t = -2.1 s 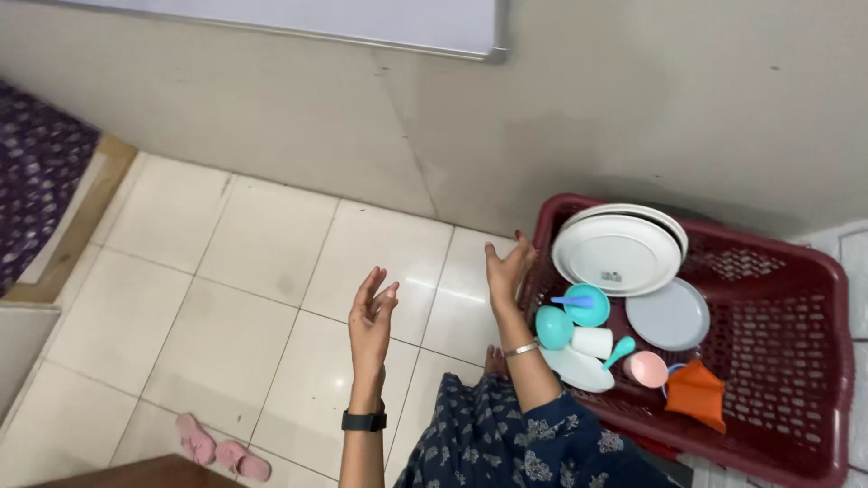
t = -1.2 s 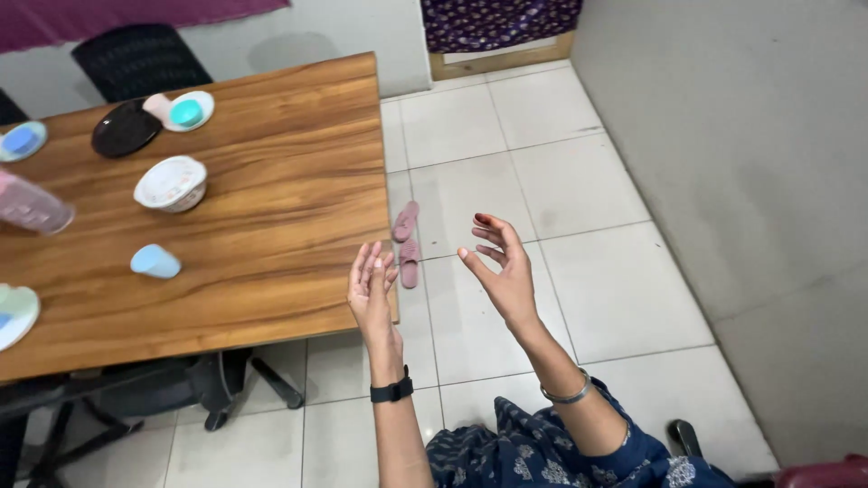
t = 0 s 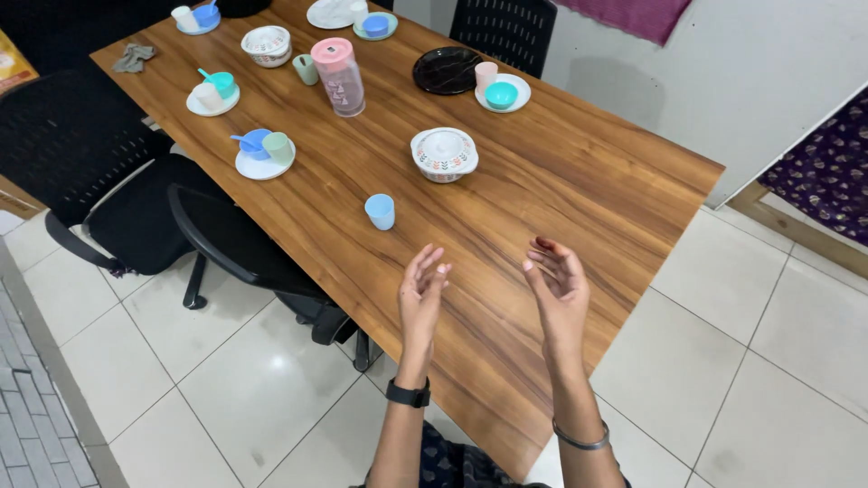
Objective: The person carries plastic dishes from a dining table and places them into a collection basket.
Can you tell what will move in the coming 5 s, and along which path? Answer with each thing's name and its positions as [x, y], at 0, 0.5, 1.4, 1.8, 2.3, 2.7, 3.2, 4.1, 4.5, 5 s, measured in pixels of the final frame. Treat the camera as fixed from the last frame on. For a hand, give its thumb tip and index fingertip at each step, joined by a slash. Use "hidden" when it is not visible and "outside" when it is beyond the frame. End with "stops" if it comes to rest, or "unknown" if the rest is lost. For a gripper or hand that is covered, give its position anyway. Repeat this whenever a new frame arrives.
light blue plastic cup: [381, 211] [381, 211] [392, 230] [435, 215] [443, 210] [510, 286] outside hidden hidden hidden
left hand: [440, 269]/[428, 246] [445, 191]/[440, 173] [402, 251]/[402, 242] [420, 201]/[426, 206] [432, 168]/[442, 156] [501, 247]/[530, 268] outside unknown
right hand: [528, 264]/[541, 243] [486, 212]/[498, 200] [418, 225]/[429, 218] [447, 211]/[468, 209] [434, 201]/[470, 189] [488, 279]/[548, 276] outside unknown

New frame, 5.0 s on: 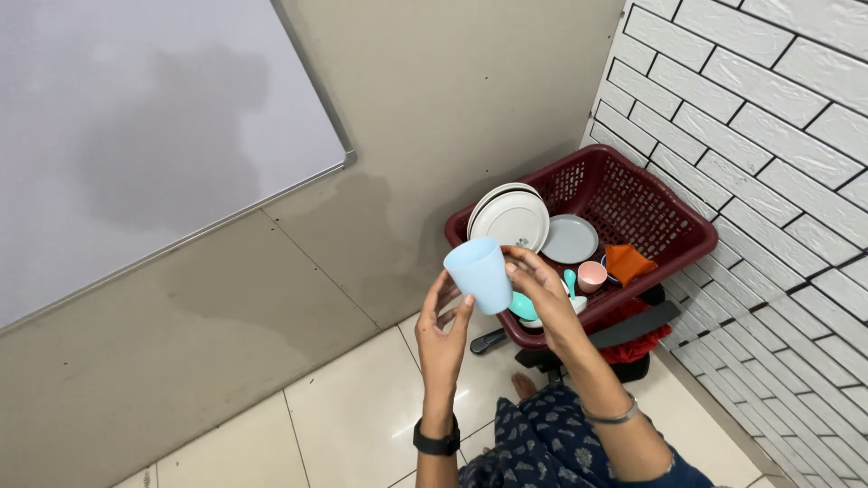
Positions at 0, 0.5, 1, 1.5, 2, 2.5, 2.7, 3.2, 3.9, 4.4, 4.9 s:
light blue plastic cup: [480, 275] [519, 212] [542, 228] [526, 267] [514, 259] [494, 277] stops
left hand: [471, 297]/[447, 269] [512, 208]/[498, 187] [532, 222]/[524, 210] [518, 273]/[509, 263] [505, 255]/[493, 253] [387, 257]/[354, 248] [336, 415]/[278, 421] unknown
right hand: [509, 266]/[498, 252] [549, 191]/[537, 188] [538, 206]/[552, 203] [518, 253]/[532, 245] [502, 242]/[520, 225] [399, 241]/[393, 214] [357, 368]/[330, 329] outside unknown

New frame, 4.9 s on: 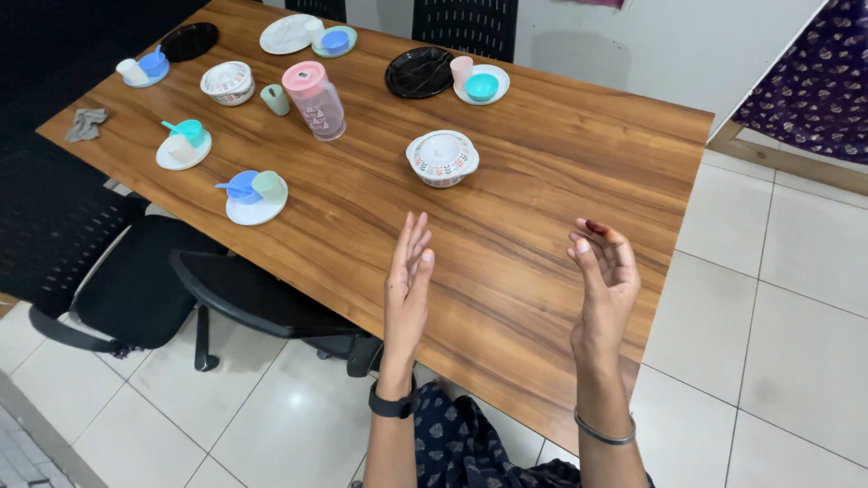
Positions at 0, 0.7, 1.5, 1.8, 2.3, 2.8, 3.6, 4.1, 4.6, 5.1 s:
white leaf-patterned lid: [442, 152] [442, 152] [457, 177] [448, 170] [483, 185] [705, 384] outside hidden hidden hidden
left hand: [430, 253]/[410, 213] [415, 174]/[409, 158] [415, 176]/[412, 171] [416, 176]/[408, 171] [445, 172]/[456, 172] [654, 315]/[675, 317] outside unknown
right hand: [582, 243]/[591, 226] [459, 178]/[467, 170] [457, 178]/[453, 165] [448, 167]/[448, 154] [485, 172]/[515, 142] [803, 459]/[827, 444] unknown

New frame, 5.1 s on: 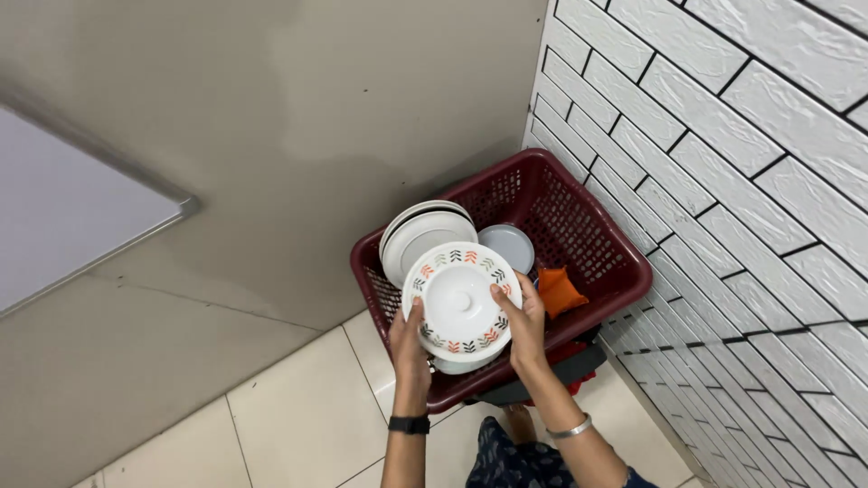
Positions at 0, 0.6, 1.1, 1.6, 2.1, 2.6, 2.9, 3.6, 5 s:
white leaf-patterned lid: [461, 301] [489, 265] [488, 250] [493, 285] stops
left hand: [417, 301]/[422, 294] [467, 268]/[468, 269] [454, 270]/[443, 272] [256, 430]/[209, 420] unknown
right hand: [493, 288]/[498, 273] [504, 243]/[512, 241] [494, 253]/[509, 228] [334, 342]/[333, 301] outside unknown

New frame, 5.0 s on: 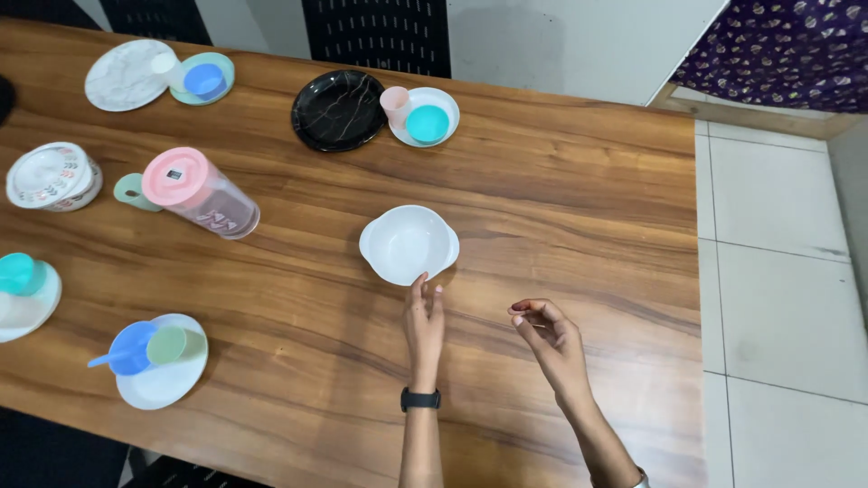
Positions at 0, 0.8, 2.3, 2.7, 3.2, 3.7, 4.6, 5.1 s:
white leaf-patterned serving bowl: [408, 245] [422, 252] hidden hidden hidden hidden hidden outside
left hand: [438, 289]/[424, 273] [428, 281]/[434, 273] outside unknown

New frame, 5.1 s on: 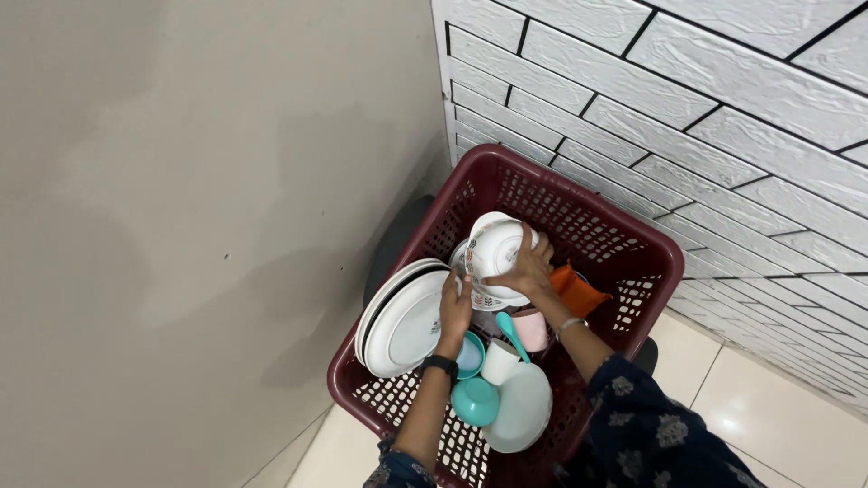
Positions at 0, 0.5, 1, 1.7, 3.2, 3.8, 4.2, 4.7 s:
white leaf-patterned serving bowl: [503, 258] [552, 229] [688, 344] [688, 344] hidden hidden hidden hidden
left hand: [468, 275]/[454, 268] [516, 249]/[503, 236] [691, 352]/[680, 300] outside unknown
right hand: [483, 286]/[525, 220] [522, 251]/[572, 194] [673, 361]/[803, 355] outside unknown

